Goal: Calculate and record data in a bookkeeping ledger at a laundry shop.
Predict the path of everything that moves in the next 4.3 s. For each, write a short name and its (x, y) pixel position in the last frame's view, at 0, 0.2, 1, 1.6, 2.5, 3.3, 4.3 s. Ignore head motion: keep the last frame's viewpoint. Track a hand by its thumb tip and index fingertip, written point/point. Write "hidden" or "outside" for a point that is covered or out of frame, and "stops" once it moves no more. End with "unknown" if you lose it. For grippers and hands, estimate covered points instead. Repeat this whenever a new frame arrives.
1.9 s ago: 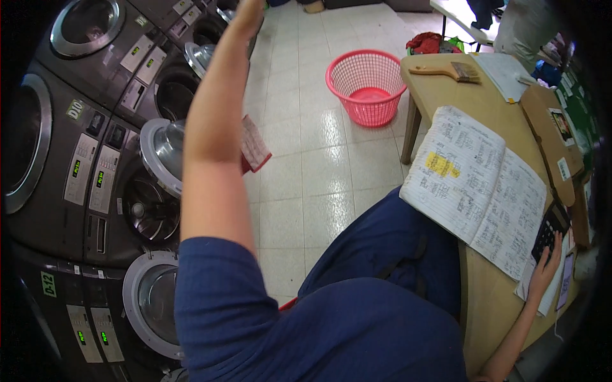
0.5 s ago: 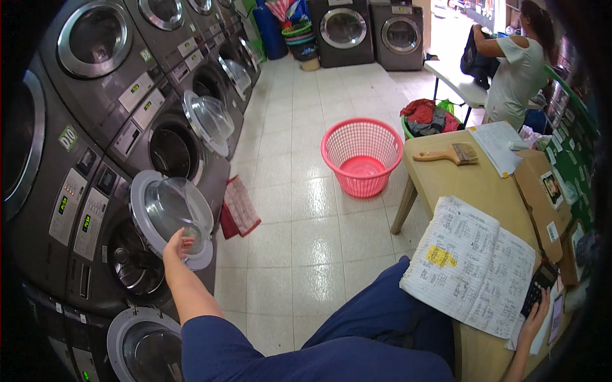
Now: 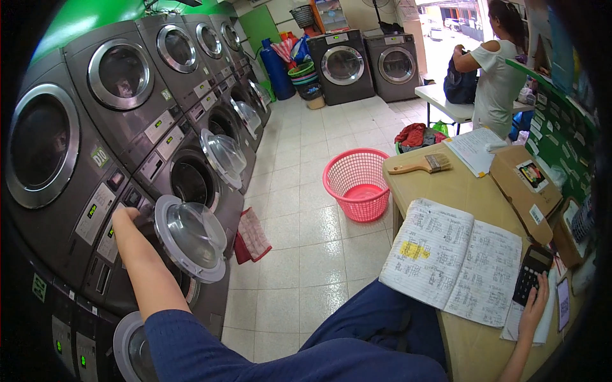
left hand: (144, 216)/(140, 227) (117, 200)/(107, 206) (127, 132)/(118, 117) (155, 138)/(150, 120) (265, 106)/(305, 113) (154, 324)/(198, 371) (279, 307)/(289, 307)

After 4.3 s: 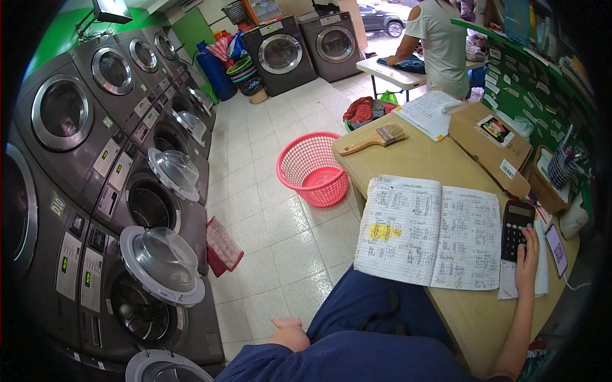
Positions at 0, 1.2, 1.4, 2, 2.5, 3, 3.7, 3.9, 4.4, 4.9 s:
left hand: (267, 313)/(278, 309) (189, 227)/(192, 200) (182, 226)/(184, 197) (222, 251)/(225, 232) (276, 307)/(289, 301) (271, 289)/(283, 283) (191, 137)/(164, 82) (116, 189)/(114, 175) (270, 294)/(276, 296) (261, 290)/(270, 291)

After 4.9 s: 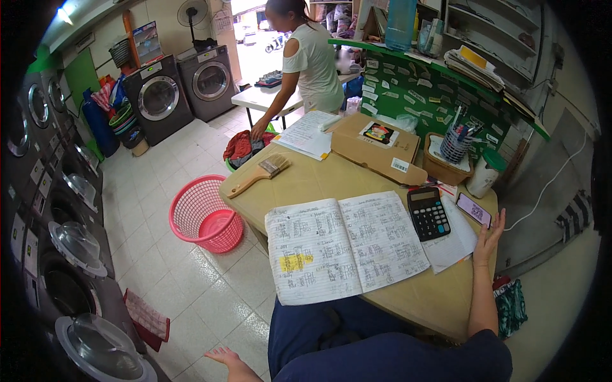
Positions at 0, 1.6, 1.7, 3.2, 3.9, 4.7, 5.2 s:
left hand: (203, 353)/(211, 351) (252, 334)/(253, 334) (252, 334)/(253, 333) (229, 306)/(231, 312) (279, 369)/(325, 316) (288, 357)/(319, 304) (297, 278)/(269, 256)
right hand: (487, 223)/(503, 210) (461, 229)/(463, 226) (460, 230)/(462, 226) (462, 231)/(464, 225) (465, 225)/(465, 219) stops

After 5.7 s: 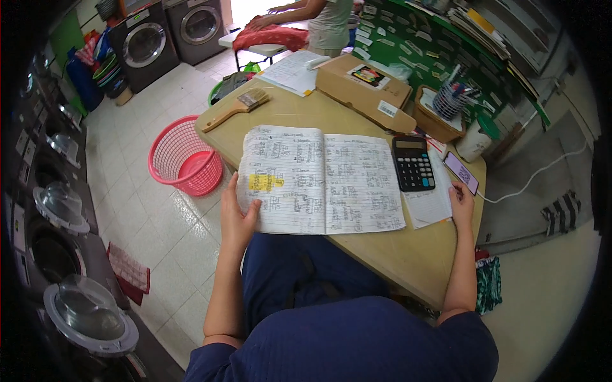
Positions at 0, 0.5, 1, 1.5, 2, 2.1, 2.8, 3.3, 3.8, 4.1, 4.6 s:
black calculator: (413, 163) (413, 163) (411, 163) (422, 166) (421, 167) (422, 167) (422, 167) stops
left hand: (258, 200)/(237, 173) (355, 208)/(345, 180) (354, 219)/(347, 183) (354, 213)/(345, 181) stops
right hand: (450, 188)/(452, 183) (441, 178)/(449, 165) (398, 182)/(413, 152) (400, 180)/(399, 165) (399, 180)/(400, 166) (399, 180)/(400, 166) (400, 180)/(400, 165) (405, 176)/(410, 175) stops

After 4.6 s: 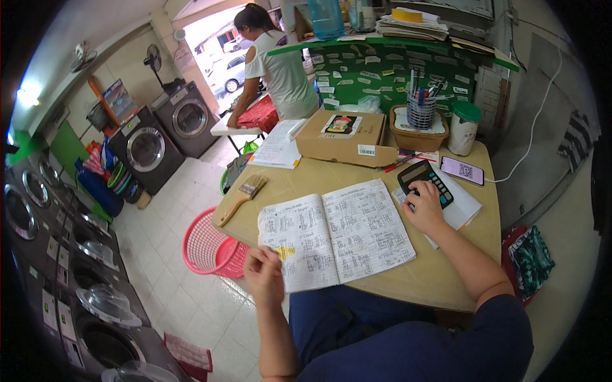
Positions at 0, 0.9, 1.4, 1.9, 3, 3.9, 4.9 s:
left hand: (280, 256)/(266, 260) (346, 239)/(340, 242) (348, 242)/(341, 245) (344, 240)/(334, 246) (284, 250)/(270, 274) (346, 241)/(333, 251) (352, 246)/(339, 253)

